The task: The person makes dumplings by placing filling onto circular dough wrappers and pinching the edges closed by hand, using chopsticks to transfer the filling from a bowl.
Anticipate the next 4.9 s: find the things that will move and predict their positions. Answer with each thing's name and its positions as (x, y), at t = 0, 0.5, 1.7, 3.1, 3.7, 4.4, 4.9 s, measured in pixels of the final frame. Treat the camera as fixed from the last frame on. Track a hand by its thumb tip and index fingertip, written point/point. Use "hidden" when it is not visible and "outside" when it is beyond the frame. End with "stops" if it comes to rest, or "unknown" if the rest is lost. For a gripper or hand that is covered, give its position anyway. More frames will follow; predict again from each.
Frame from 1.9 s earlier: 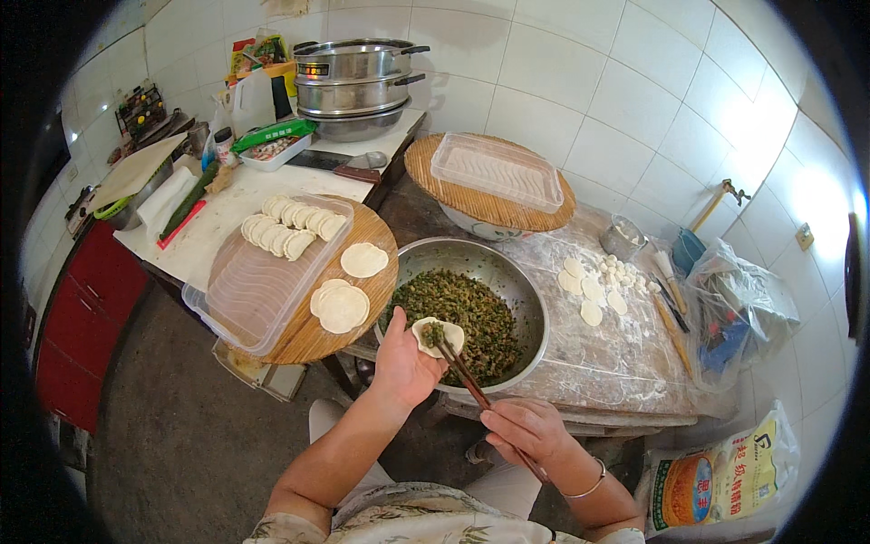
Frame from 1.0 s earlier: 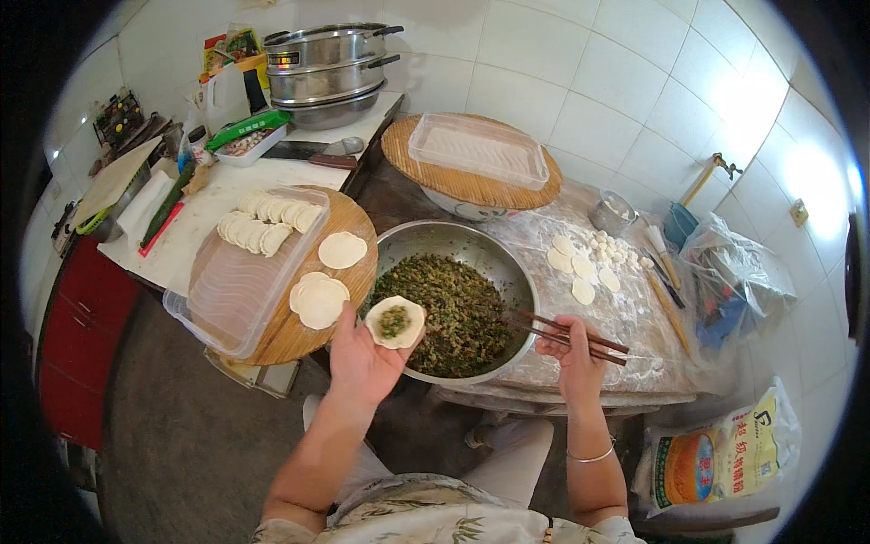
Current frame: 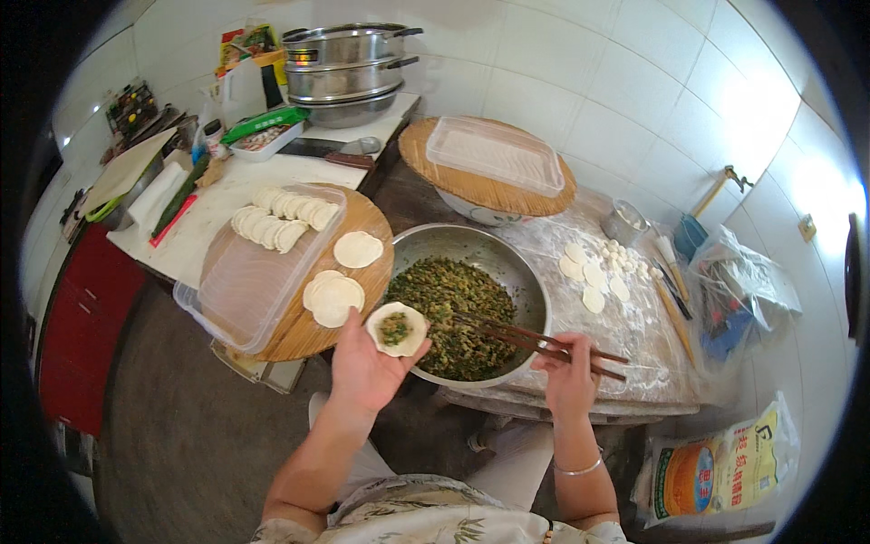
filled dumpling wrapper: (396, 329) (416, 337) (443, 363) (452, 376) (476, 421) (472, 421) (468, 420)
pair of brown chopsticks: (541, 344) (526, 388) (525, 368) (539, 365) stops
left hand: (351, 308)/(400, 305) (370, 312)/(427, 310) (390, 319)/(456, 332) (423, 355)/(457, 355) (483, 437)/(489, 395) (466, 437)/(475, 397) (464, 435)/(470, 397)
right hand: (583, 339)/(558, 341) (568, 405)/(545, 389) (578, 355)/(556, 362) (484, 422)/(494, 396) (492, 430)/(482, 407) (506, 430)/(503, 418) (507, 421)/(509, 415)

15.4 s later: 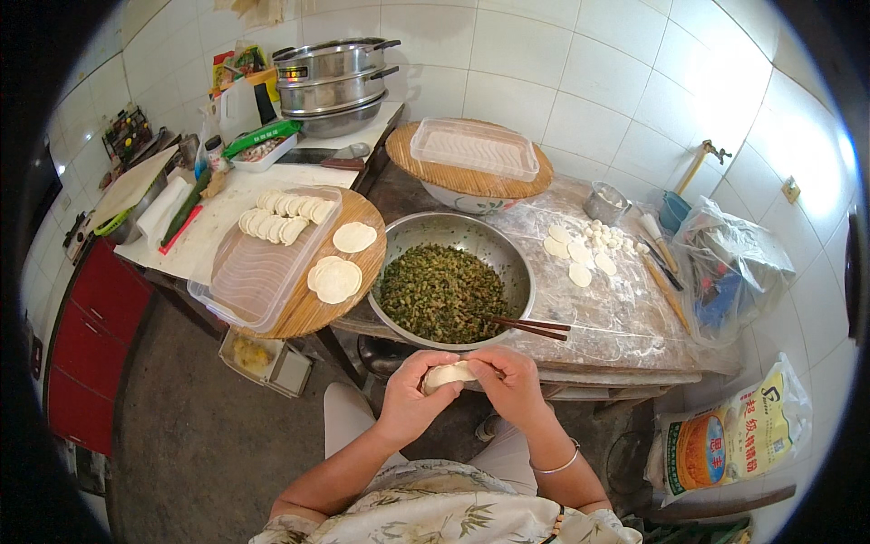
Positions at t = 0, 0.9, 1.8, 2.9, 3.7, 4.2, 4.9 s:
filled dumpling wrapper: (447, 375) (439, 375) (363, 328) (319, 204) (309, 234) stops
round dough wrapper: (337, 280) (337, 280) (337, 280) (337, 280) (342, 283) (375, 263) (448, 285)
left hand: (459, 386)/(454, 360) (453, 381)/(455, 361) (378, 326)/(379, 310) (336, 225)/(338, 220) (338, 269)/(332, 265) (347, 256)/(361, 245) (439, 288)/(447, 277)
right hand: (473, 364)/(473, 362) (468, 372)/(469, 370) (429, 336)/(433, 329) (453, 320)/(456, 318) (486, 348)/(490, 346) (533, 309)/(533, 313) (504, 306)/(500, 305)

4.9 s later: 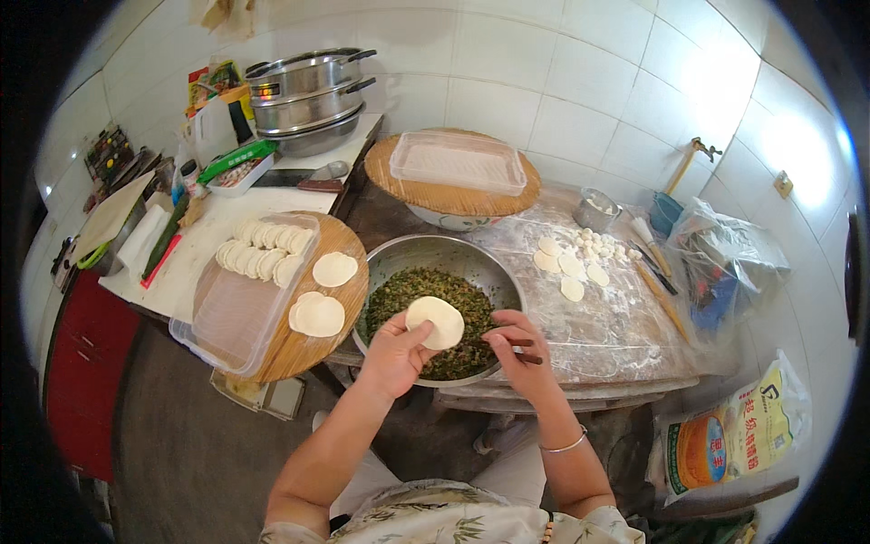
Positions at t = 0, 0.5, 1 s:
round dough wrapper: (435, 322) (465, 348) (431, 318)
left hand: (426, 322)/(434, 308) (462, 341)/(469, 336) (416, 316)/(427, 303)
right hand: (495, 337)/(491, 335) (483, 333)/(479, 334) (510, 326)/(512, 331)

